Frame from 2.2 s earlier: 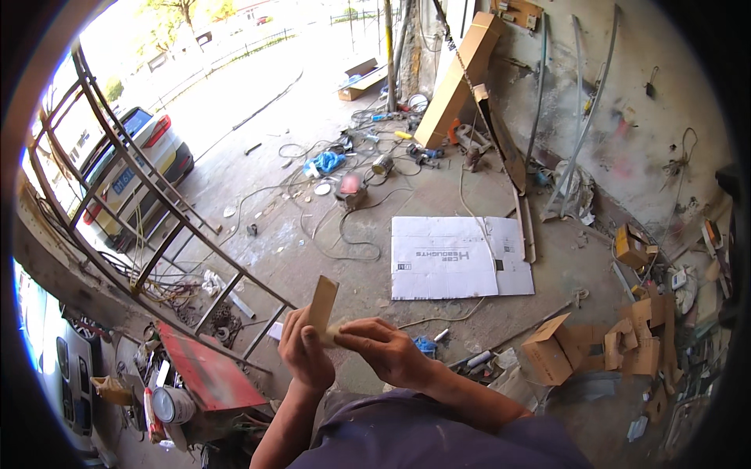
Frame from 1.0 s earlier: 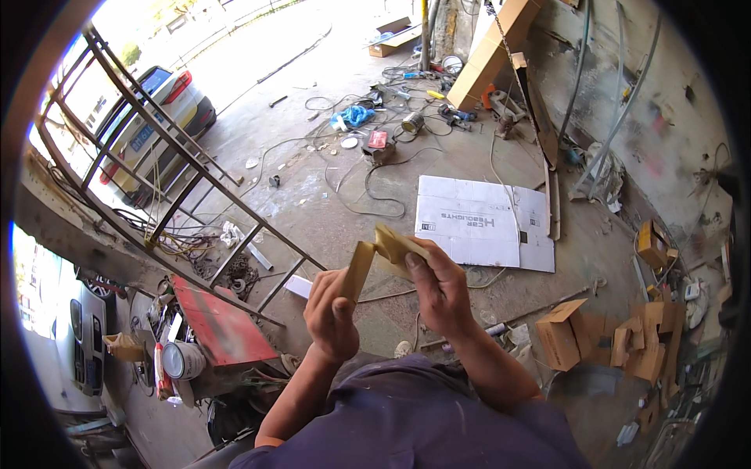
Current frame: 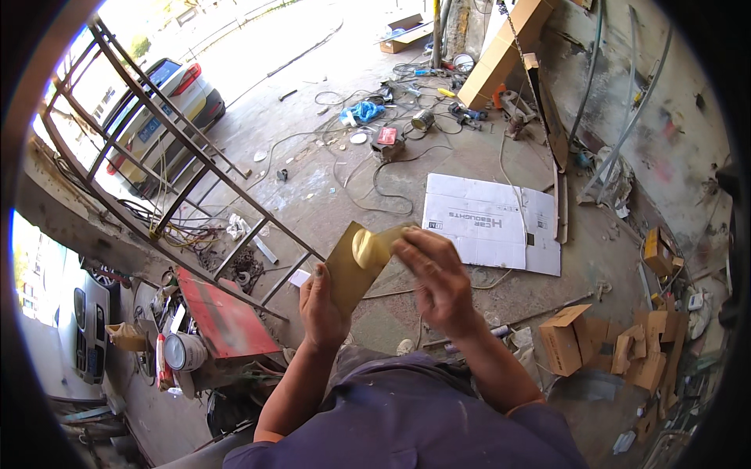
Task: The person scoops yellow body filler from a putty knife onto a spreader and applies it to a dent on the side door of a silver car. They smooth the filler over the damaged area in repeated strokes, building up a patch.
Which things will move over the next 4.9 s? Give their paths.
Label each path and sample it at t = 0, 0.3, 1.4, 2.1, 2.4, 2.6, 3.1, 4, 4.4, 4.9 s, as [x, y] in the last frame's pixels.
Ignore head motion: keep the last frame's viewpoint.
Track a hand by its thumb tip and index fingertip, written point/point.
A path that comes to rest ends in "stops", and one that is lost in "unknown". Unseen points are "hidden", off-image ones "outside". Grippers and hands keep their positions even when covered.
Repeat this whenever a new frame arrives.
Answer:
large rectangular putty knife blade: [352, 267] [330, 249] [350, 274] [362, 265] [329, 258] [342, 262] [307, 197] [307, 116] [301, 96] [266, 68]
small filler spreader: [388, 243] [370, 274] [391, 237] [381, 267] [367, 282] [390, 219] [328, 174] [333, 74] [317, 68] [281, 55]
left hand: [313, 266]/[339, 261] [298, 258]/[326, 249] [307, 269]/[333, 273] [354, 290]/[356, 260] [295, 269]/[324, 258] [298, 260]/[327, 257] [276, 199]/[305, 195] [280, 118]/[301, 115] [279, 98]/[296, 95] [257, 70]/[265, 73]
right hand: [413, 267]/[397, 243] [386, 294]/[372, 272] [409, 267]/[391, 242] [390, 284]/[382, 260] [391, 289]/[373, 275] [408, 238]/[396, 210] [337, 211]/[312, 190] [341, 81]/[334, 68] [331, 76]/[317, 64] [287, 58]/[279, 51]

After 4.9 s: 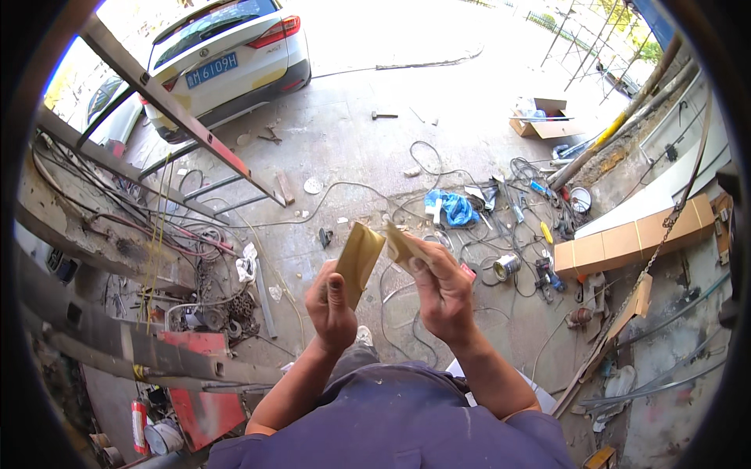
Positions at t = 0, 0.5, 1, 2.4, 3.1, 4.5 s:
large rectangular putty knife blade: [358, 260] [318, 179] [307, 100] [213, 65] [166, 84] [111, 108]
small filler spreader: [405, 247] [368, 142] [324, 75] [222, 47] [171, 80] [114, 105]
left hand: [334, 273]/[353, 258] [285, 179]/[310, 174] [285, 100]/[302, 98] [200, 68]/[208, 68] [164, 83]/[166, 89] [109, 107]/[111, 111]
right hand: [413, 268]/[407, 239] [376, 155]/[370, 131] [337, 91]/[321, 73] [227, 49]/[218, 45] [181, 77]/[170, 77] [118, 104]/[113, 103]

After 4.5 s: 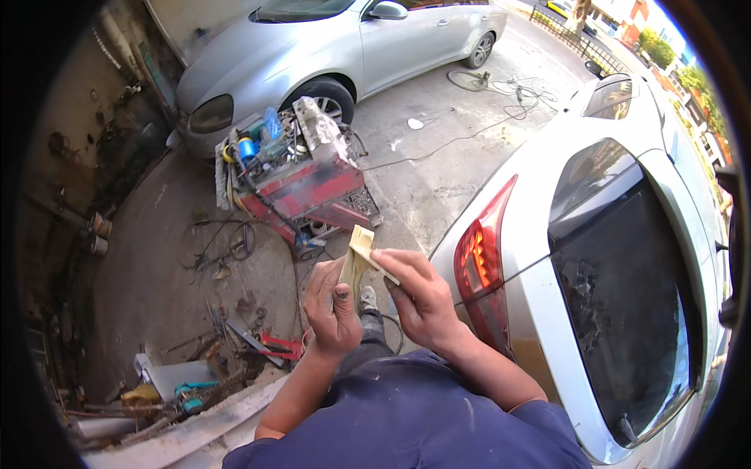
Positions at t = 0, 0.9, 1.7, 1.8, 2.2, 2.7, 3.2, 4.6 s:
large rectangular putty knife blade: [356, 260] [351, 106] [416, 36] [429, 41] [449, 28] [471, 18] [485, 14] [490, 16]
small filler spreader: [375, 263] [383, 86] [441, 44] [463, 33] [472, 24] [485, 25] [493, 22] [501, 21]
left hand: [343, 281]/[349, 257] [324, 95]/[349, 99] [404, 31]/[412, 40] [411, 32]/[423, 39] [434, 20]/[446, 27] [464, 14]/[467, 20] [479, 9]/[484, 15] [485, 12]/[488, 16]
right hand: [392, 285]/[378, 256] [392, 113]/[376, 85] [449, 53]/[444, 39] [468, 38]/[466, 31] [473, 33]/[470, 19] [488, 27]/[486, 24] [497, 29]/[496, 20] [503, 24]/[502, 19]

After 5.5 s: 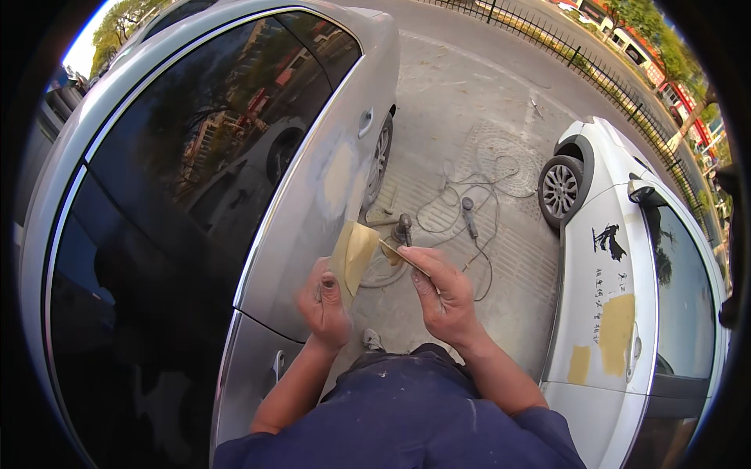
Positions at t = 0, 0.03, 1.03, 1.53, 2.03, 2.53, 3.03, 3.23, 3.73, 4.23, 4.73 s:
large rectangular putty knife blade: [353, 258] [361, 258] [349, 186] [339, 167] [304, 173] [311, 194] [286, 200] [277, 218] [284, 228] [275, 252] [279, 251]
small filler spreader: [398, 254] [399, 244] [375, 155] [371, 148] [362, 163] [348, 167] [368, 167] [354, 149] [343, 141] [330, 174] [319, 215]
left hand: [318, 267]/[340, 253] [327, 270]/[345, 254] [314, 188]/[339, 175] [327, 179]/[328, 166] [275, 182]/[299, 170] [274, 193]/[302, 178] [250, 208]/[271, 193] [245, 224]/[263, 212] [247, 236]/[265, 225] [237, 257]/[256, 247] [242, 252]/[261, 246]
right hand: [415, 277]/[402, 252] [410, 275]/[398, 248] [396, 186]/[373, 156] [379, 160]/[369, 142] [378, 178]/[361, 157] [367, 194]/[342, 167] [372, 164]/[363, 162] [358, 151]/[354, 147] [347, 153]/[344, 133] [331, 190]/[331, 162] [331, 226]/[324, 201]

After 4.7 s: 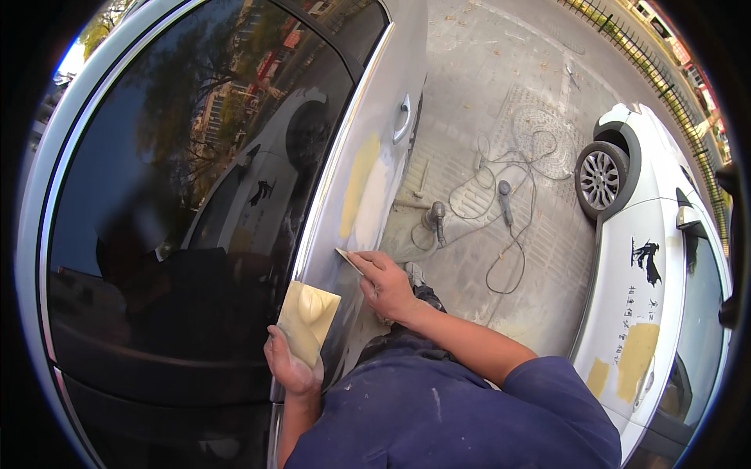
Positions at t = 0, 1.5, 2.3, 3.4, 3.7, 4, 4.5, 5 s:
large rectangular putty knife blade: [307, 321] [309, 338] [321, 321] [310, 328] [306, 319] [337, 303] [305, 323] [308, 339]
small filler spreader: [350, 260] [362, 184] [366, 263] [361, 202] [346, 264] [380, 263] [389, 159] [351, 242]
left hand: [264, 331]/[284, 315] [267, 355]/[285, 340] [279, 326]/[301, 304] [263, 333]/[290, 304] [264, 320]/[290, 293] [293, 305]/[319, 278] [260, 331]/[284, 302] [263, 350]/[283, 319]
right hand: [365, 271]/[354, 244] [366, 204]/[360, 173] [371, 277]/[358, 250] [366, 220]/[364, 193] [360, 278]/[350, 251] [384, 282]/[372, 253] [393, 169]/[388, 153] [364, 259]/[353, 232]

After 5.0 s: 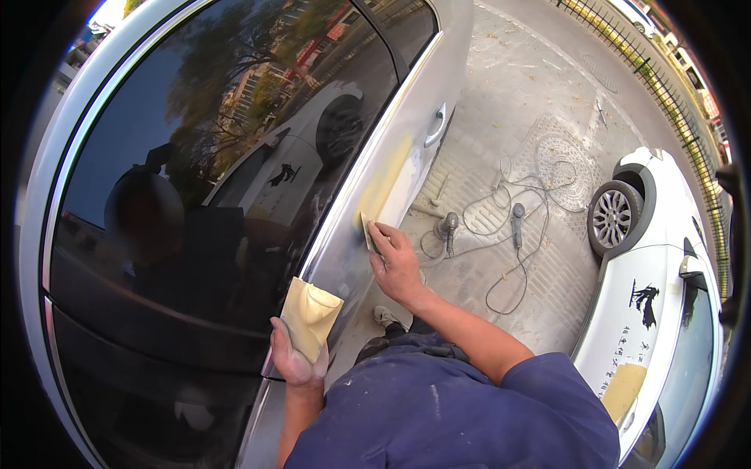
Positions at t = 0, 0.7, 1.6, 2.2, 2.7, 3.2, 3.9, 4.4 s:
large rectangular putty knife blade: [310, 317] [321, 291] [284, 278] [304, 261] [302, 260] [312, 267] [315, 268] [320, 268]
small filler spreader: [367, 232] [384, 271] [407, 211] [393, 194] [410, 214] [398, 200] [416, 203] [397, 181]
left hand: [264, 320]/[289, 294] [277, 292]/[307, 269] [249, 288]/[270, 272] [264, 267]/[291, 257] [264, 264]/[287, 258] [274, 271]/[299, 261] [279, 272]/[302, 258] [285, 271]/[306, 257]
right hand: [376, 251]/[371, 223] [406, 291]/[380, 267] [411, 206]/[406, 200] [392, 197]/[387, 191] [412, 207]/[406, 208] [397, 199]/[393, 199] [419, 197]/[414, 198] [396, 179]/[394, 174]

